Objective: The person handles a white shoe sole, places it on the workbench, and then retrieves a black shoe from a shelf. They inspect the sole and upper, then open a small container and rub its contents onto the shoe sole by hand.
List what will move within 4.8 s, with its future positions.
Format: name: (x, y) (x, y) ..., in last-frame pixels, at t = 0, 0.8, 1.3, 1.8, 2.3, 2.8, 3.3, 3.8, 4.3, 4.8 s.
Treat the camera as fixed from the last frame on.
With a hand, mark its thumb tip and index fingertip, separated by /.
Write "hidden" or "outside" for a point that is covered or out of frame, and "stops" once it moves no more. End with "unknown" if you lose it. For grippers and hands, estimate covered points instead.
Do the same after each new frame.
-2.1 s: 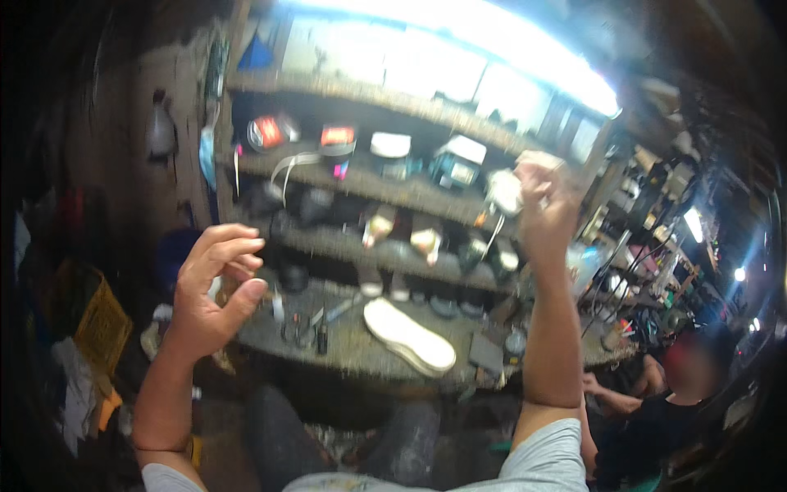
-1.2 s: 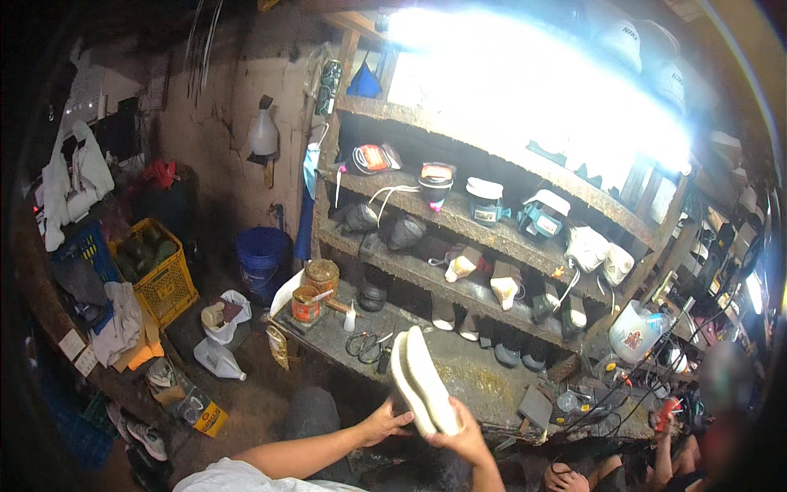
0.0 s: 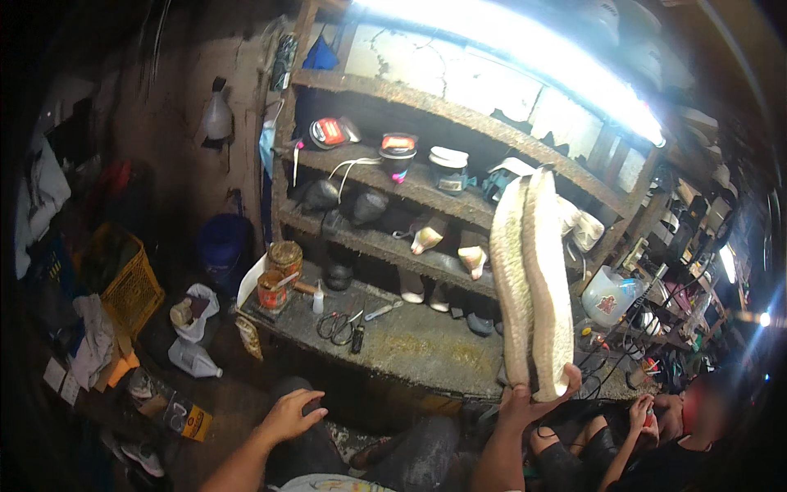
pair of white shoe soles: (532, 285) (461, 293) (431, 332) (448, 352) (471, 341) (469, 340) (423, 343) (423, 345) (405, 374) (404, 375)
left hand: (324, 413)/(321, 394) (311, 429)/(303, 407) (288, 440)/(281, 431) (293, 309)/(298, 358) (471, 466)/(474, 449) (426, 423)/(443, 374) (427, 413)/(408, 356) (421, 430)/(403, 360) (393, 404)/(378, 381) (381, 406)/(391, 405)
right hand: (518, 385)/(569, 365) (469, 378)/(516, 357) (447, 392)/(490, 375) (453, 404)/(490, 390) (461, 399)/(501, 387) (465, 395)/(500, 381) (395, 407)/(445, 390) (391, 416)/(438, 397) (385, 419)/(417, 404) (384, 422)/(427, 399)

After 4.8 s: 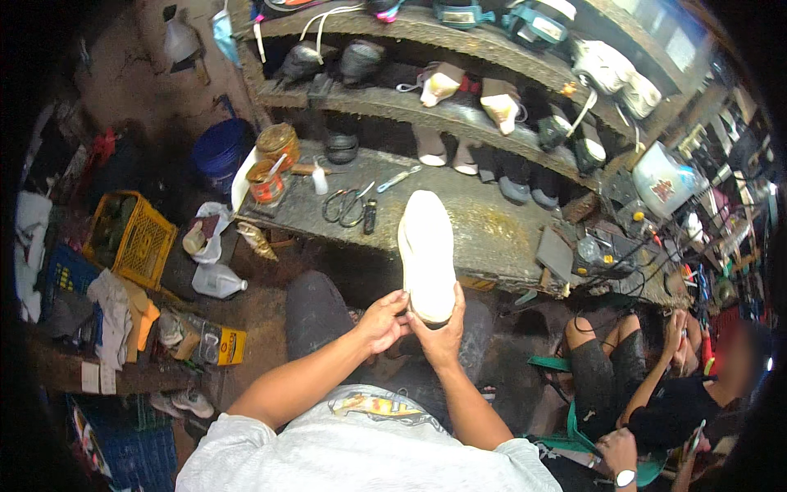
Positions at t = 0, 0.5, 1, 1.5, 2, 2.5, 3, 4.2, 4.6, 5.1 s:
pair of white shoe soles: (428, 256) (425, 252) (419, 242) (587, 185) (447, 242) (457, 246) (460, 222) stops
left hand: (405, 295)/(416, 293) (400, 283)/(407, 276) (393, 278)/(403, 272) (533, 244)/(542, 204) (416, 294)/(422, 280) (382, 314)/(380, 301) (327, 309)/(315, 287) stops
right hand: (408, 316)/(456, 284) (404, 312)/(453, 282) (400, 296)/(439, 269) (578, 264)/(581, 246) (439, 302)/(464, 287) (451, 285)/(470, 272) (456, 257)/(471, 246) (467, 277)/(484, 265) (495, 301)/(501, 297) (429, 320)/(430, 324)

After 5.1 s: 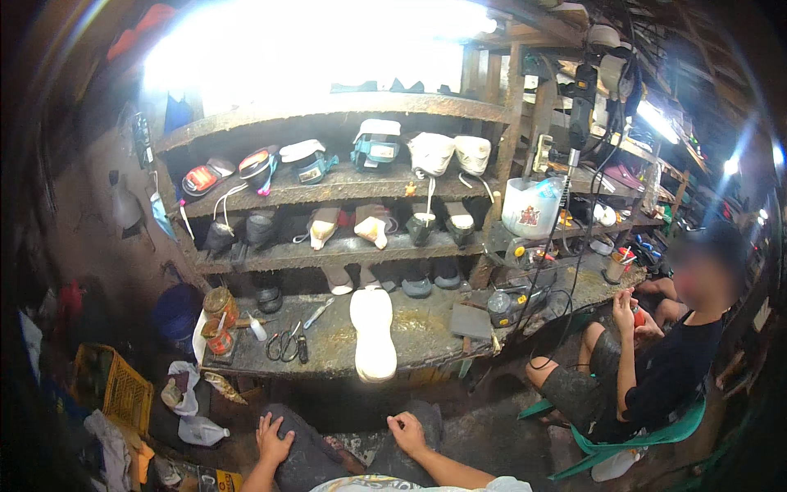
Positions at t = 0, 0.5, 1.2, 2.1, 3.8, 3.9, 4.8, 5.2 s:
left hand: (294, 435)/(281, 420) (298, 437)/(285, 421) (301, 436)/(290, 422) (298, 436)/(288, 423) (306, 434)/(294, 419) (307, 434)/(295, 417) (302, 415)/(288, 402) (300, 419)/(283, 406)
right hand: (389, 419)/(392, 422) (387, 427)/(390, 420) (404, 409)/(406, 401) (367, 376)/(402, 348) (416, 408)/(419, 403) stops

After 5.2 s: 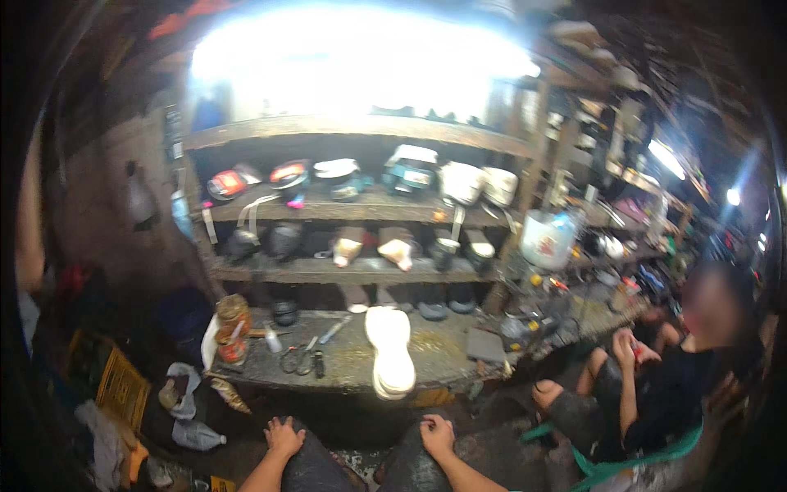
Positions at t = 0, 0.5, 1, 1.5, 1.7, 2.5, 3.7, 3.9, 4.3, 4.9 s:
black treaded shoe soles: hidden hidden hidden hidden hidden (586, 64) (552, 3) outside (499, 145) (361, 217)
left hand: (306, 433)/(289, 418) (361, 447)/(353, 438) (369, 452)/(367, 450) (376, 454)/(373, 451) (380, 460)/(377, 457) (272, 433)/(268, 436) (320, 435)/(321, 436) (341, 401)/(344, 403) (539, 208)/(524, 213) (377, 237)/(351, 232)
right hand: (423, 425)/(426, 418) (421, 425)/(423, 419) (482, 379)/(483, 374) (485, 352)/(485, 348) (509, 303)/(509, 298) (584, 37)/(586, 43) outside/(539, 12) outside (566, 194)/(530, 147) (388, 222)/(374, 230)

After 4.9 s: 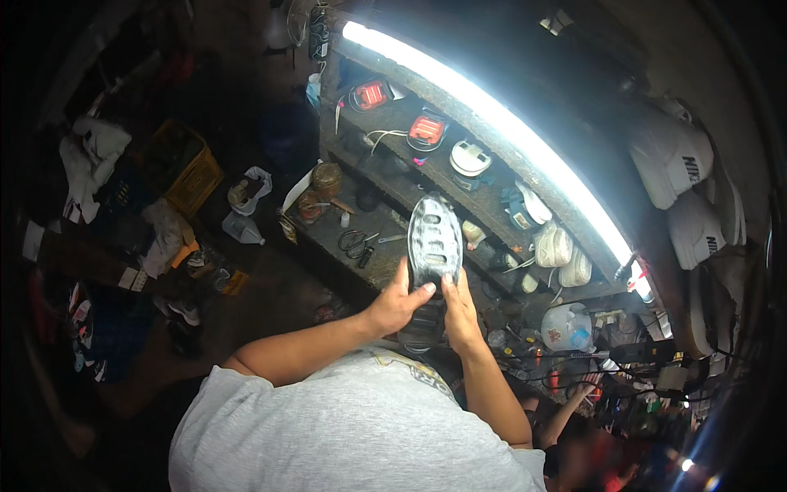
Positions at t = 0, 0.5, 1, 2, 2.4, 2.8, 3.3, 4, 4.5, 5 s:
black treaded shoe soles: (433, 268) (396, 135) (409, 123) (359, 164) (387, 118) hidden hidden hidden hidden hidden
black rubber piece: hidden hidden hidden hidden hidden hidden hidden (621, 198) (625, 253) (464, 341)
left hand: (433, 283)/(429, 249) (395, 111)/(373, 104) (408, 108)/(393, 97) (331, 176)/(353, 139) (370, 89)/(376, 83) (408, 44)/(412, 43) (416, 44)/(413, 38) (555, 146)/(551, 127) (519, 177)/(515, 157) (397, 327)/(392, 330)
right hand: (451, 275)/(447, 255) (438, 320)/(445, 314) (427, 365)/(432, 365) (455, 424)/(458, 425) (453, 395)/(456, 394) (484, 378)/(489, 374) (621, 210)/(624, 208) (600, 200)/(604, 198) (603, 241)/(608, 237) (453, 343)/(454, 349)

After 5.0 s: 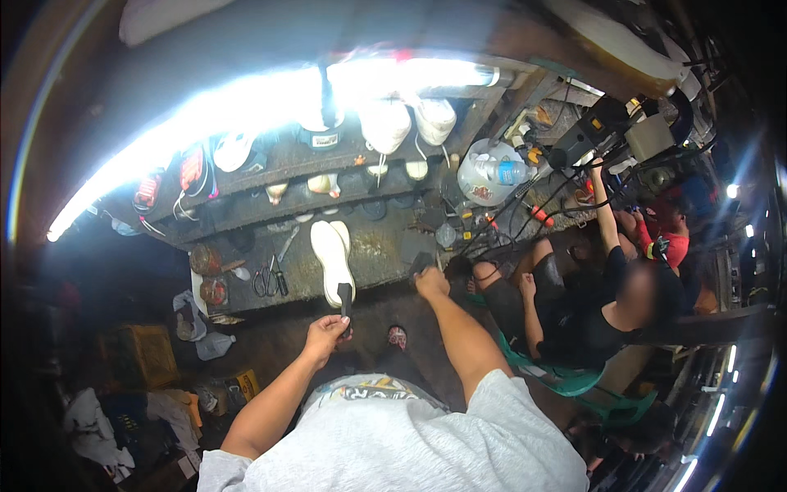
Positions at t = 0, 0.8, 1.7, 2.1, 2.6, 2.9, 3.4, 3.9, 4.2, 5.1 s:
black smooth shoe soles: hidden outside (469, 9) outside outside outside (487, 215) (391, 224) (386, 198) (359, 213)
narrow black rubber strip: (346, 301) (391, 281) hidden hidden hidden hidden hidden hidden hidden hidden
left hand: (345, 318)/(346, 322) (393, 296)/(384, 297) (390, 291)/(385, 276) (328, 311)/(322, 300) (351, 306)/(344, 293) (361, 314)/(358, 301) (437, 372)/(472, 266) (324, 306)/(319, 272) (269, 273)/(268, 234) (224, 305)/(226, 264)
right hand: (415, 274)/(424, 276) (432, 266)/(433, 266) (629, 43)/outside outside outside outside (528, 330)/(502, 352) (374, 306)/(357, 275) (312, 276)/(308, 233) (254, 217)/(240, 228)

